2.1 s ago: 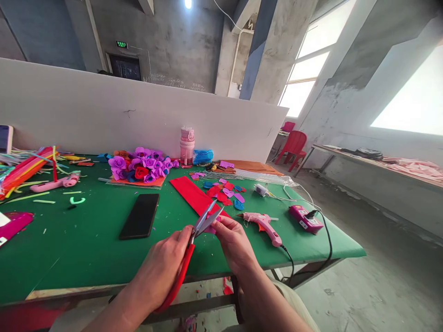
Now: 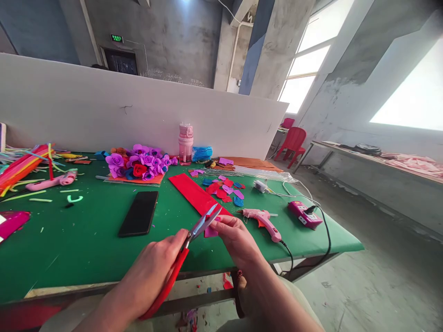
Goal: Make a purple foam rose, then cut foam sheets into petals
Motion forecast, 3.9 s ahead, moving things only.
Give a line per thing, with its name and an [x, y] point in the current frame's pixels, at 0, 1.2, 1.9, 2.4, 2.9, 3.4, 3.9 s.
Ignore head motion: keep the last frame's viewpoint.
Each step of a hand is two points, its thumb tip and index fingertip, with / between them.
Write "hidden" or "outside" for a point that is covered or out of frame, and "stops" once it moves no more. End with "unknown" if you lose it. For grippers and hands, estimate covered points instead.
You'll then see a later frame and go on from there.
red-handled scissors: [187, 242] [185, 247] [182, 225] [184, 244] stops
small purple foam piece: [210, 229] [215, 235] [202, 238] [213, 236] [212, 237] stops
left hand: [174, 255]/[187, 251] [187, 263]/[181, 269] [185, 236]/[192, 223] [175, 253]/[187, 247] [173, 253]/[183, 256] [167, 259]/[182, 258] [169, 259]/[181, 263]
right hand: [210, 221]/[208, 229] [213, 230]/[212, 237] [198, 232]/[202, 234] [210, 230]/[210, 230] [209, 231]/[206, 233] stops

